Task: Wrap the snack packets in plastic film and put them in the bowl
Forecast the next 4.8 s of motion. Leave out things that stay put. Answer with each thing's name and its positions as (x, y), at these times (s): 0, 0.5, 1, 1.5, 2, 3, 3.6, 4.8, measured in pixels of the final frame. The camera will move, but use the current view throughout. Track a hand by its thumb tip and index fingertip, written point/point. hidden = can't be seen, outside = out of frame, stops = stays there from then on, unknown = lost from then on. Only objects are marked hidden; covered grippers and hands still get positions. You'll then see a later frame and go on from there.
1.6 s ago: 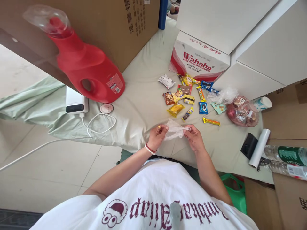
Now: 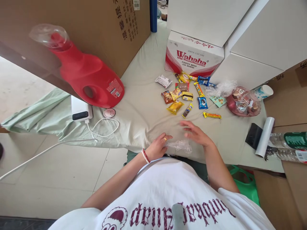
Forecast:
clear plastic film sheet: (179, 146) (181, 139) (177, 130) (183, 135) (182, 134) (177, 136) (175, 130) (173, 135)
left hand: (168, 146)/(174, 139) (173, 138)/(171, 143) (159, 126)/(162, 131) (166, 147)/(167, 148) (178, 134)/(175, 131) unknown
right hand: (182, 136)/(179, 127) (188, 137)/(185, 130) (193, 127)/(195, 130) (201, 125)/(203, 127) (193, 120)/(192, 120) (196, 123)/(195, 128) (197, 124)/(195, 129) (187, 142)/(188, 136)

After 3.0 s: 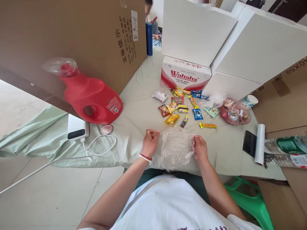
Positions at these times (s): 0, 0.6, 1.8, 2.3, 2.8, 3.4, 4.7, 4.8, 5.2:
yellow snack packet: (172, 119) (172, 119) (172, 119) (172, 119) (172, 119) (187, 110) (174, 141) stops
clear plastic film sheet: (177, 149) (174, 143) (172, 148) (175, 149) (175, 149) (174, 147) (173, 148) (173, 149) (174, 141)
right hand: (194, 134)/(194, 139) (194, 135)/(193, 140) (186, 155)/(187, 148) (192, 141)/(190, 137) (201, 137)/(198, 133) (188, 116)/(186, 108) (177, 168)/(175, 153) (179, 171)/(176, 161) (186, 152)/(183, 152)

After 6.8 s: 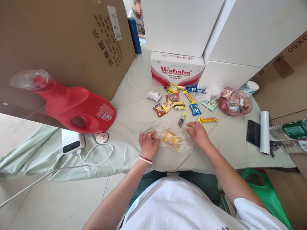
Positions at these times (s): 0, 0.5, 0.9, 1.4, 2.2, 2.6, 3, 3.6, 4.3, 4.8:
yellow snack packet: (172, 139) (170, 136) (167, 135) (168, 135) (164, 137) (165, 137) (169, 138) (164, 135) (199, 112) (230, 100)
clear plastic film sheet: (173, 139) (170, 136) (167, 134) (168, 135) (165, 138) (166, 138) (174, 140) (164, 135) (199, 111) (230, 100)
left hand: (157, 136)/(156, 135) (157, 134)/(152, 132) (154, 132)/(154, 131) (155, 132)/(158, 132) (153, 142)/(148, 135) (159, 139)/(160, 139) (167, 146)/(172, 137) (166, 149)/(172, 143) (152, 150)/(157, 148) (153, 150)/(158, 148)
right hand: (187, 127)/(186, 124) (173, 128)/(170, 128) (172, 146)/(164, 140) (168, 143)/(164, 138) (172, 147)/(164, 140) (170, 146)/(163, 139) (185, 136)/(185, 134) (170, 133)/(168, 134) (205, 115)/(202, 107) (232, 100)/(234, 95)

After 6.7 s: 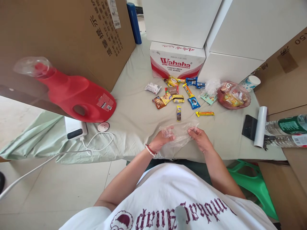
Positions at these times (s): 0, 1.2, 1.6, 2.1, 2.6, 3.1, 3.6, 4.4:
white snack packet: (153, 88) (153, 88) (153, 88) (153, 88) (153, 88) (153, 88) (153, 88) (173, 122)
brown snack packet with red edges: (172, 90) (172, 90) (172, 90) (172, 90) (172, 90) (186, 86) (195, 116) (197, 117)
clear plastic film sheet: (179, 134) (173, 136) (170, 136) (177, 139) (174, 140) stops
left hand: (174, 135)/(173, 130) (161, 125)/(157, 129) (154, 122)/(155, 120) (162, 143)/(160, 126) (161, 139)/(161, 126) (161, 139)/(161, 127) (162, 142)/(161, 126) (163, 142)/(161, 125)
right hand: (188, 130)/(189, 132) (187, 131)/(188, 129) (185, 131)/(187, 131) (201, 141)/(202, 140) (186, 99)/(184, 98) (186, 91)/(188, 88) (190, 111)/(190, 107) (178, 126)/(172, 115)

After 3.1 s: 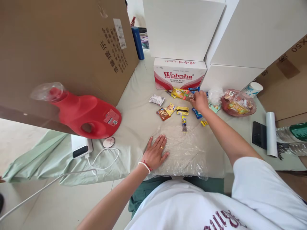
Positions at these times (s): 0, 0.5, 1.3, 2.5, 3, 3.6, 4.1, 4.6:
white snack packet: (157, 100) (157, 100) (181, 134) (179, 147) (179, 147) (179, 147) (180, 145) (178, 147)
brown snack packet with red edges: (190, 96) (201, 126) (204, 127) stops
clear plastic film sheet: (182, 153) (182, 153) (182, 153) (178, 150) (176, 147) (175, 143) (172, 141) (176, 148)
left hand: (168, 152)/(168, 138) (170, 154)/(168, 138) (170, 155)/(167, 137) (157, 153)/(164, 146) (156, 169)/(165, 152) (152, 146)/(154, 141) (176, 152)/(180, 147) (147, 129)/(150, 131)
right hand: (190, 101)/(192, 97) (195, 121)/(195, 116) (186, 138)/(179, 127) (196, 156)/(190, 145) (196, 148)/(194, 148) (190, 131)/(187, 125) (182, 140)/(177, 140) (179, 156)/(174, 151)

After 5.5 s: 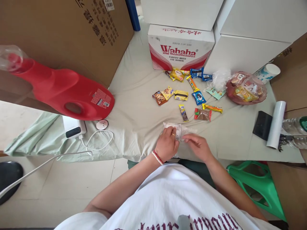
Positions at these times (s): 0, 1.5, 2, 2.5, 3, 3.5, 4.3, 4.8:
white snack packet: (176, 132) (172, 136) (254, 107) (254, 81) (251, 84) stops
clear plastic film sheet: (177, 132) (171, 136) (255, 107) (254, 81) (251, 84) stops
clear plastic film sheet: hidden hidden hidden hidden hidden (197, 125) (159, 131) (171, 134)
crumpled wad of plastic film: (221, 79) (221, 79) (221, 79) (221, 79) (209, 97) (196, 117) (226, 69) (213, 83)
left hand: (176, 139)/(179, 128) (170, 135)/(170, 129) (153, 138)/(152, 133) (149, 140)/(151, 136) (149, 140)/(151, 137) (159, 135)/(159, 130) (149, 126)/(153, 127) (165, 128)/(165, 128)
right hand: (186, 139)/(181, 136) (178, 132)/(175, 126) (260, 106)/(264, 103) (251, 80)/(250, 81) (216, 79)/(214, 80) (204, 112)/(205, 116) (243, 56)/(245, 57) (178, 136)/(179, 133)

